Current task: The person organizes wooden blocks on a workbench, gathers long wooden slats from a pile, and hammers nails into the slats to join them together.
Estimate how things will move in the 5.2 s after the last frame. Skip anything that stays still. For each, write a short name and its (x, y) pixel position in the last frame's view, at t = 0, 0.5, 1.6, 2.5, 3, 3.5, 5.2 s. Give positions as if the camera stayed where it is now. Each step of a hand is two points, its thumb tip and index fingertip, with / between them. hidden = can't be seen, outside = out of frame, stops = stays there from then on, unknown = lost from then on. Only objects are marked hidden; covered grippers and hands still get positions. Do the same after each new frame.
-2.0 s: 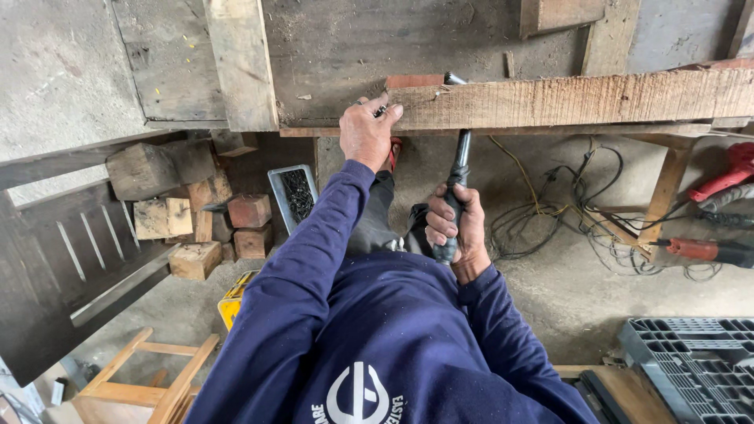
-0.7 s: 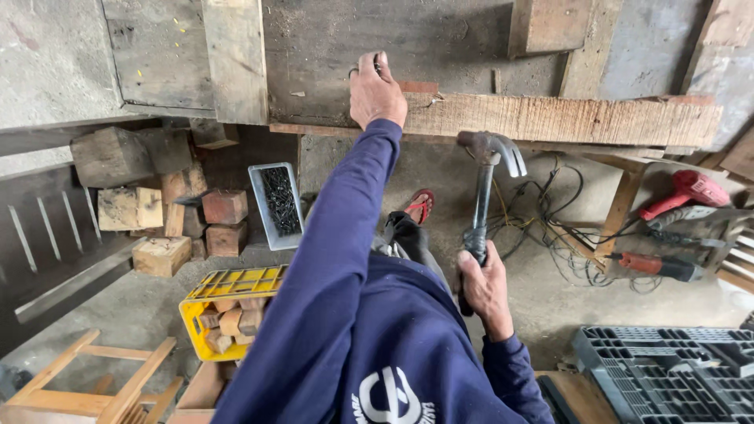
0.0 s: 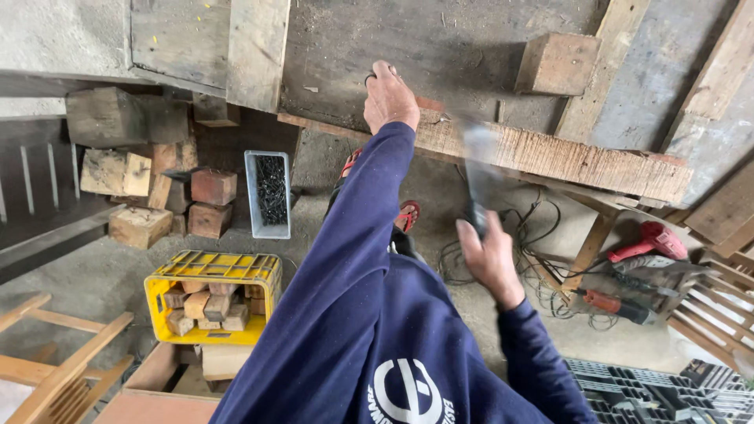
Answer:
claw hammer with black grip: (476, 188) (469, 173) (476, 188) (450, 182) (447, 187) (486, 218) (432, 188)
handful of dark nails: hidden hidden (350, 82) (372, 104) (395, 125) (366, 91) hidden
left hand: (394, 70)/(388, 73) (394, 71)/(377, 63) (368, 67)/(363, 67) (396, 108)/(397, 99) (406, 127)/(412, 117) (388, 82)/(391, 81) (371, 73)/(370, 80)
right hand: (468, 230)/(476, 215) (472, 210)/(474, 211) (461, 226)/(458, 230) (434, 221)/(435, 229) (427, 234)/(426, 241) (442, 266)/(436, 258) (430, 225)/(436, 234)

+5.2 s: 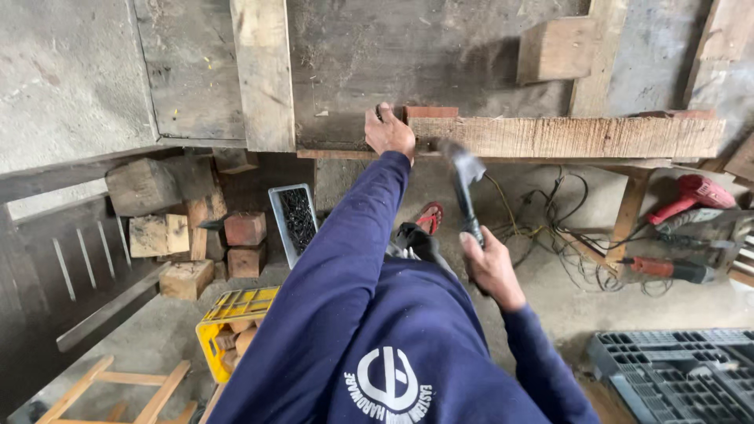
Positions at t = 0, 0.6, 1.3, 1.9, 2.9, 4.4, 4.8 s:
claw hammer with black grip: (465, 206) (476, 202) outside outside stops
long wooden slat with reddish end blocks: (563, 138) (563, 138) (601, 132) (598, 134) (593, 138) (571, 134) (582, 132)
square brown wooden block: (556, 51) (556, 51) (556, 51) (574, 48) (567, 90) (609, 92) (599, 100)
handful of dark nails: hidden hidden (557, 110) (562, 47) hidden hidden hidden
left hand: (381, 102)/(380, 108) (377, 98)/(368, 105) (572, 102)/(557, 92) (588, 84)/(571, 18) (558, 94)/(532, 96) (591, 116)/(557, 77) (564, 147)/(557, 99)
right hand: (468, 237)/(475, 244) (457, 242)/(457, 247) outside (661, 181)/(643, 178) (638, 147)/(618, 151) (598, 160)/(601, 147) (576, 148)/(593, 125)

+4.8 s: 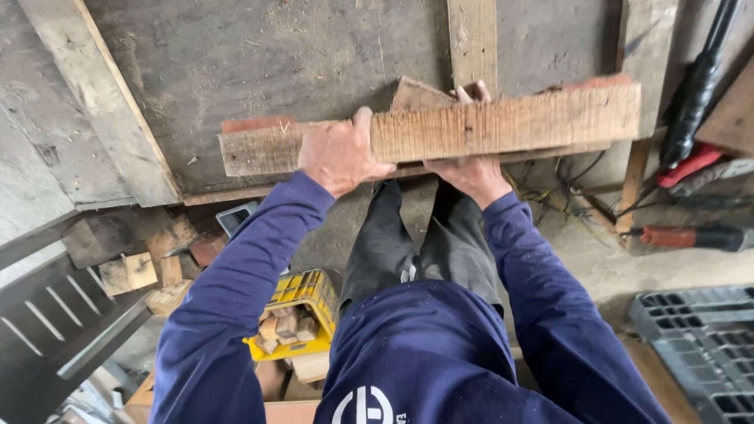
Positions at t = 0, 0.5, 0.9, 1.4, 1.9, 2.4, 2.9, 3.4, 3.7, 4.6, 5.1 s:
long wooden slat with reddish end blocks: (432, 132) (447, 127) (449, 128) (434, 129) (421, 127) (426, 128) (407, 122) (424, 114) (428, 112) (409, 138) (409, 138)
square brown wooden block: (422, 99) (418, 96) (421, 101) (414, 101) (418, 97) (423, 98) (409, 89) (415, 83) (416, 80) (403, 109) (403, 109)
handful of dark nails: hidden hidden (372, 104) (362, 111) (359, 109) (365, 109) (355, 107) (355, 101) (355, 104) (382, 281) (429, 232)
left hand: (392, 168)/(360, 120) (398, 174)/(369, 114) (397, 173)/(372, 112) (407, 174)/(379, 101) (406, 168)/(379, 101) (409, 164)/(383, 106) (410, 162)/(380, 99) (413, 155)/(381, 93) (426, 159)/(393, 91) (369, 264)/(377, 258) (433, 218)/(431, 218)
right hand: (423, 157)/(440, 121) (397, 152)/(472, 121) (400, 157)/(477, 133) (429, 157)/(444, 100) (438, 160)/(428, 91) (441, 159)/(433, 89) (424, 145)/(428, 77) (425, 141)/(425, 79) (428, 143)/(431, 76) (414, 298)/(410, 277) (577, 207)/(586, 190)

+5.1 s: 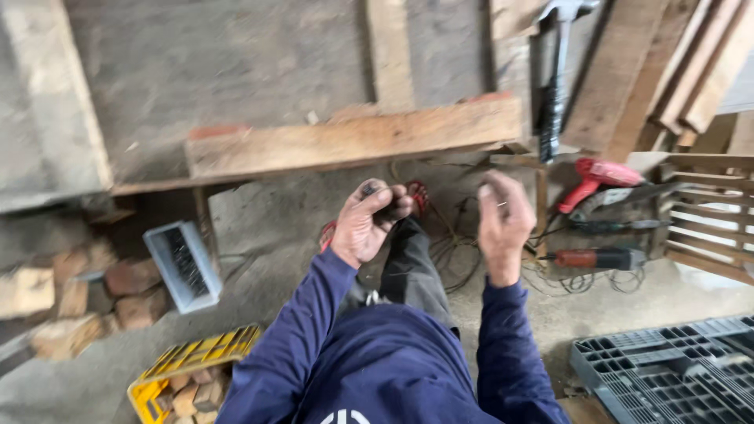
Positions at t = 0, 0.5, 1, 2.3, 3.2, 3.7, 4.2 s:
claw hammer with black grip: (557, 73) (599, 63) (457, 197) (423, 179) (430, 186) (417, 189) (407, 185)
handful of dark nails: (379, 200) (370, 126) (368, 125) (333, 114) (333, 110) (323, 112) (308, 144)
left hand: (384, 189)/(382, 188) (393, 119)/(390, 122) (388, 121)/(384, 114) (339, 103)/(336, 101) (339, 104)/(337, 95) (330, 110)/(332, 104) (301, 130)/(303, 130)
right hand: (488, 186)/(493, 171) (579, 121)/(599, 114) (453, 243)/(455, 240) (432, 215)/(440, 222) (440, 215)/(440, 219) (420, 223)/(424, 234) (411, 214)/(417, 224)

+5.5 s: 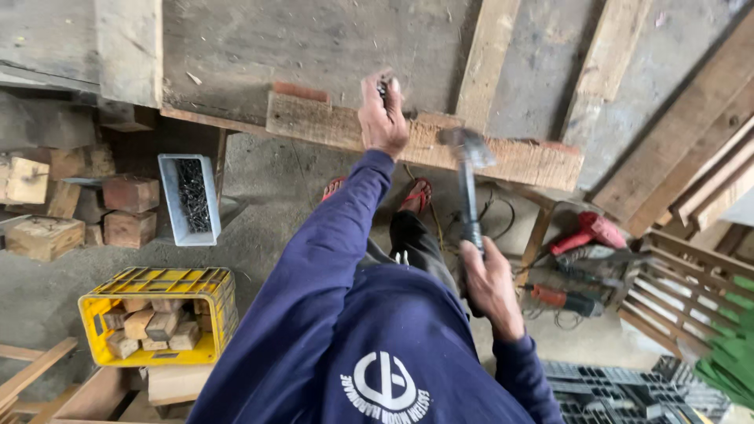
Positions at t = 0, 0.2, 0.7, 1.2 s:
claw hammer with black grip: (469, 210) (641, 327) (684, 353) (510, 221)
left hand: (391, 80)/(387, 68) (393, 83)/(388, 74) (392, 75)/(390, 76) (406, 77)/(399, 84)
right hand: (468, 242)/(467, 247) (517, 276)/(505, 258) (545, 289)/(523, 260) (464, 244)/(463, 242)

